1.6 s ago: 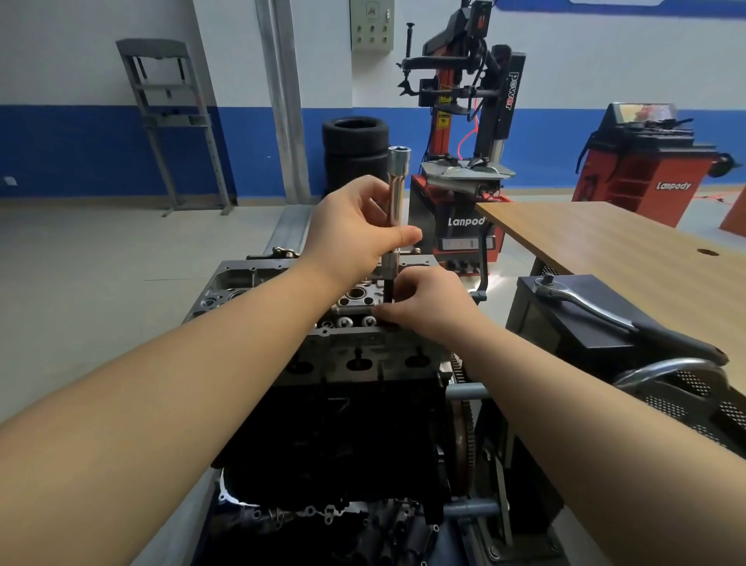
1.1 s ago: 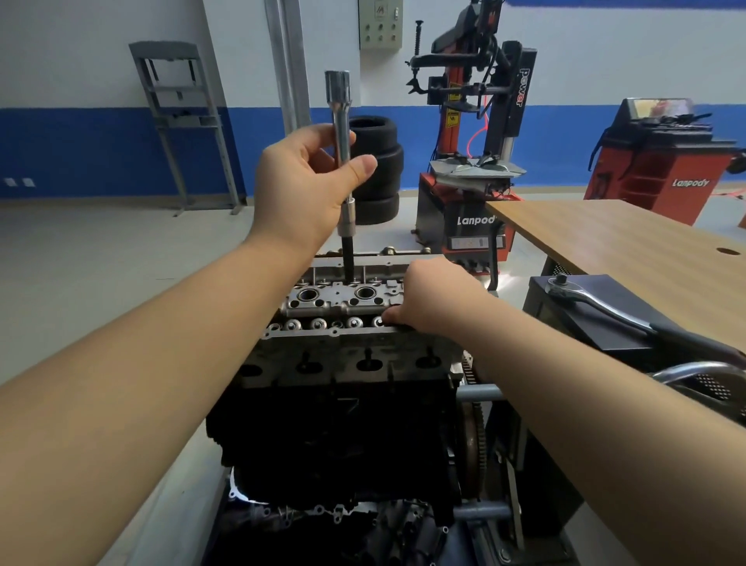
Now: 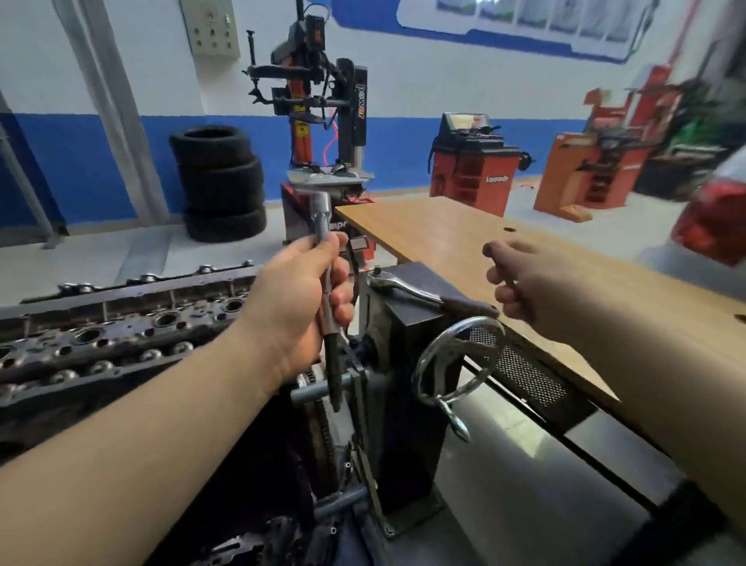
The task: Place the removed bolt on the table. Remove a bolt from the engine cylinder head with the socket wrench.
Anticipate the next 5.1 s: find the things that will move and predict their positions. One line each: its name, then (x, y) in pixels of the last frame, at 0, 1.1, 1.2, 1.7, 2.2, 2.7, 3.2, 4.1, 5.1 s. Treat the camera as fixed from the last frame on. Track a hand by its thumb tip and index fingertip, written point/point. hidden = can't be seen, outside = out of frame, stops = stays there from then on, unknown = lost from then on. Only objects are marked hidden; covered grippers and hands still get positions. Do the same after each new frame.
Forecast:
chrome socket extension with black bit: (328, 298) (393, 350) (374, 354) (362, 363) (428, 370) (416, 366) (410, 368) (360, 359) outside
ratchet wrench with black and red handle: (434, 299) (443, 297) (440, 299) (436, 297) (436, 297) (436, 297) (436, 297) (432, 299) (246, 310)
long dark bolt: (508, 278) (713, 367) (713, 367) (713, 367) (675, 356) (672, 354) (667, 355) hidden hidden
left hand: (335, 240)/(350, 243) (404, 296)/(414, 297) (385, 296)/(396, 299) (376, 305)/(387, 306) (442, 315)/(451, 320) (427, 311)/(438, 314) (421, 310)/(432, 312) (371, 300)/(384, 306) outside/(44, 338)
right hand: (492, 244)/(486, 258) (437, 294)/(441, 294) (433, 310)/(435, 300) (544, 294)/(546, 292) (664, 359)/(648, 351) (680, 337)/(669, 332) (662, 361)/(657, 360) (441, 311)/(447, 308) (164, 189)/(190, 283)

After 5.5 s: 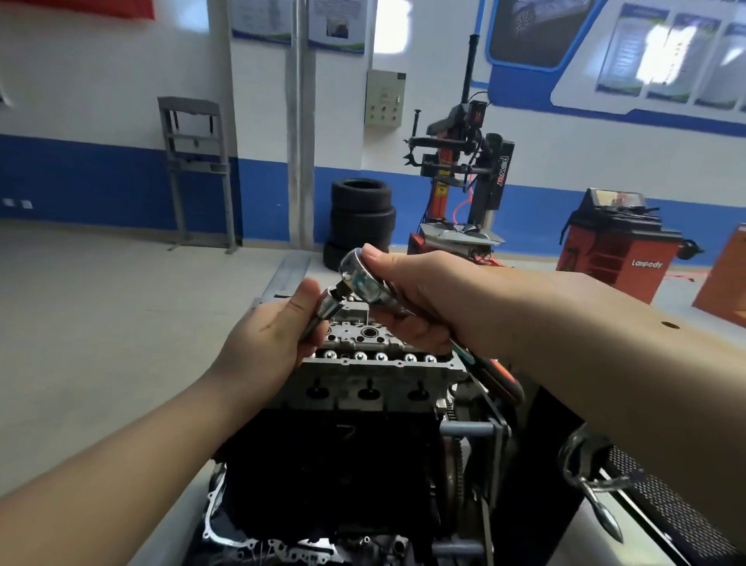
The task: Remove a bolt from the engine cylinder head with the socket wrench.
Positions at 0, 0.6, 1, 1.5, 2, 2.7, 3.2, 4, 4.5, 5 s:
chrome socket extension with black bit: (305, 334) (334, 302) (350, 275) (348, 294) (354, 296) (347, 300) stops
ratchet wrench with black and red handle: (434, 327) (381, 242) (385, 210) (376, 229) (378, 232) (368, 243) (363, 237) (355, 230) (447, 242) hidden
left hand: (306, 272)/(332, 334) (338, 244)/(357, 297) (322, 333)/(319, 320) (312, 340)/(326, 318) (310, 341)/(327, 318) (312, 340)/(327, 319) (315, 338)/(325, 319) (371, 273)/(361, 286) (339, 272)/(347, 274) (356, 277)/(360, 279)
right hand: (358, 250)/(389, 321) (303, 243)/(332, 255) (355, 221)/(369, 222) (349, 242)/(356, 240) (355, 245)/(366, 244) (336, 256)/(349, 253) unknown

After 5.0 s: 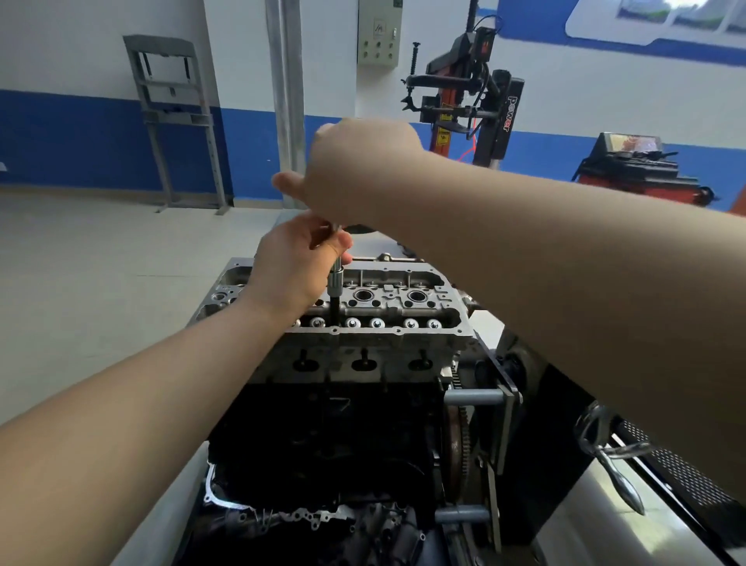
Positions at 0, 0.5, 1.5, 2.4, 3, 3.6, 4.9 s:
chrome socket extension with black bit: (336, 259) (343, 251) (341, 247) (335, 251) (327, 279) (340, 278) (351, 280)
ratchet wrench with black and red handle: hidden hidden (354, 172) (418, 196) (483, 219) (496, 223) hidden
left hand: (344, 227)/(349, 231) (354, 238)/(357, 226) (351, 247)/(354, 228) (346, 248)/(345, 246) (347, 277)/(349, 289) (354, 273)/(358, 290) (366, 279)/(368, 297)
right hand: (279, 167)/(342, 169) (315, 162)/(345, 139) (315, 166)/(336, 156) (347, 180)/(346, 184) (340, 180)/(334, 186) (351, 174)/(349, 174) (332, 173)/(351, 190)

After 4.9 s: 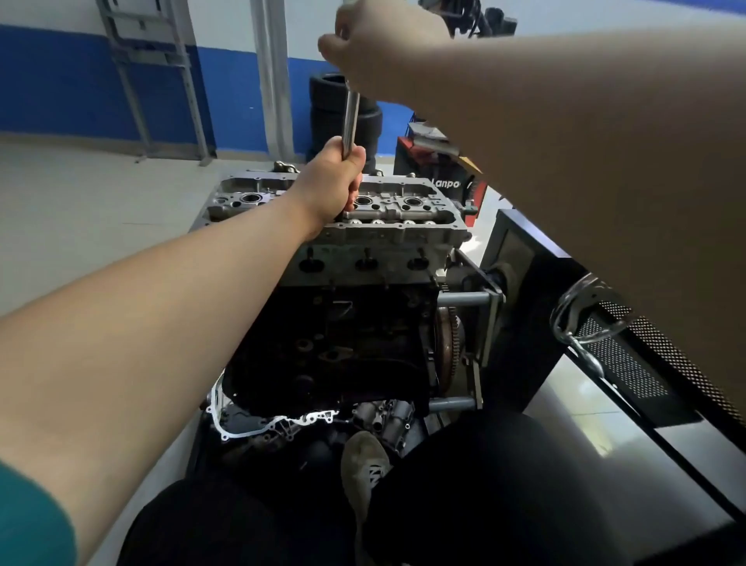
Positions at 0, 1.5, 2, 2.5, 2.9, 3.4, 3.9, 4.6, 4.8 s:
ratchet wrench with black and red handle: hidden (476, 24) (507, 69) (526, 97) (571, 220) (569, 219) (526, 180) stops
left hand: (361, 148)/(363, 164) (356, 125)/(342, 120) (355, 136)/(361, 128) (351, 137)/(361, 130) (349, 135)/(362, 130) (349, 135)/(363, 132) (340, 124)/(361, 116) (341, 138)/(350, 128) (339, 114)/(349, 99)
right hand: (333, 36)/(349, 59) (303, 25)/(352, 50) unknown

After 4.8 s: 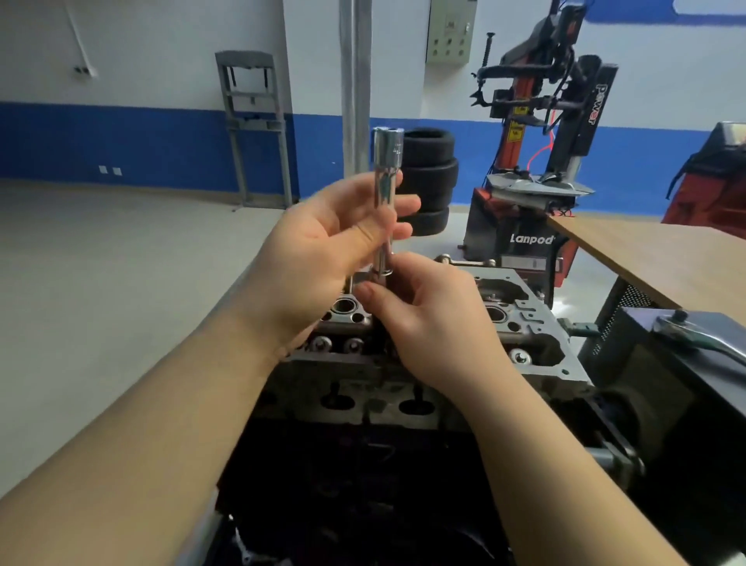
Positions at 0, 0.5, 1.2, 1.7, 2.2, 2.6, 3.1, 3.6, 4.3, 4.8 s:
left hand: (382, 207)/(400, 183) (399, 128)/(397, 169) (400, 153)/(410, 161) (389, 144)/(410, 153) (411, 146)/(399, 134) (395, 158)/(395, 131) (389, 177)/(395, 153) (374, 198)/(401, 164) (386, 190)/(402, 162) (392, 216)/(411, 183)
right hand: (362, 286)/(376, 297) (358, 272)/(378, 284) (357, 269)/(349, 251) (338, 223)/(388, 251) (345, 203)/(366, 238) (336, 217)/(351, 220) (339, 229)/(342, 235) (336, 235)/(366, 249) (366, 259)/(353, 253) (373, 287)/(363, 261)

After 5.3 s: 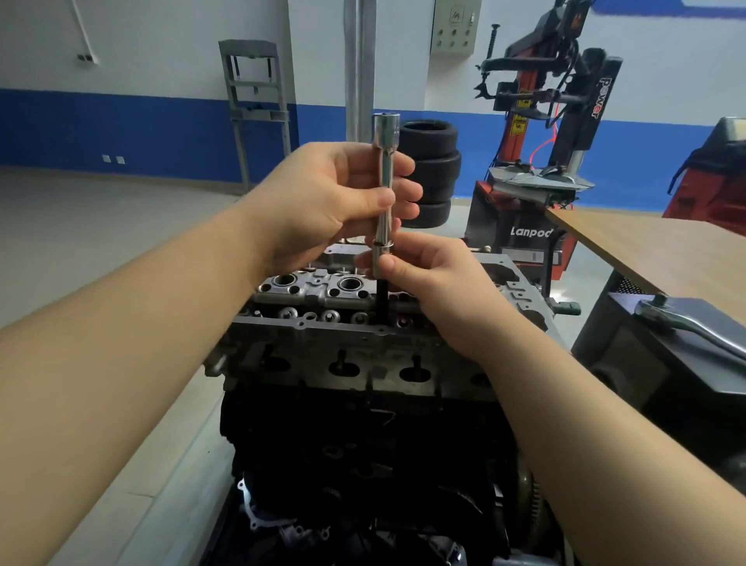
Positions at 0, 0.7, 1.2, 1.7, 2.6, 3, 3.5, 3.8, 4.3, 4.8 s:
chrome socket extension with black bit: (384, 218) (388, 219) (400, 218) (390, 210) (383, 217) (391, 220) stops
left hand: (384, 201)/(404, 181) (405, 204)/(403, 189) (391, 252)/(415, 225) (418, 262)/(421, 236) (408, 260)/(402, 228) (409, 265)/(397, 228) (401, 270)/(395, 240) (385, 264)/(395, 238) (404, 264)/(396, 239) (415, 266)/(400, 235)
right hand: (376, 264)/(368, 251) (412, 124)/(419, 131) unknown

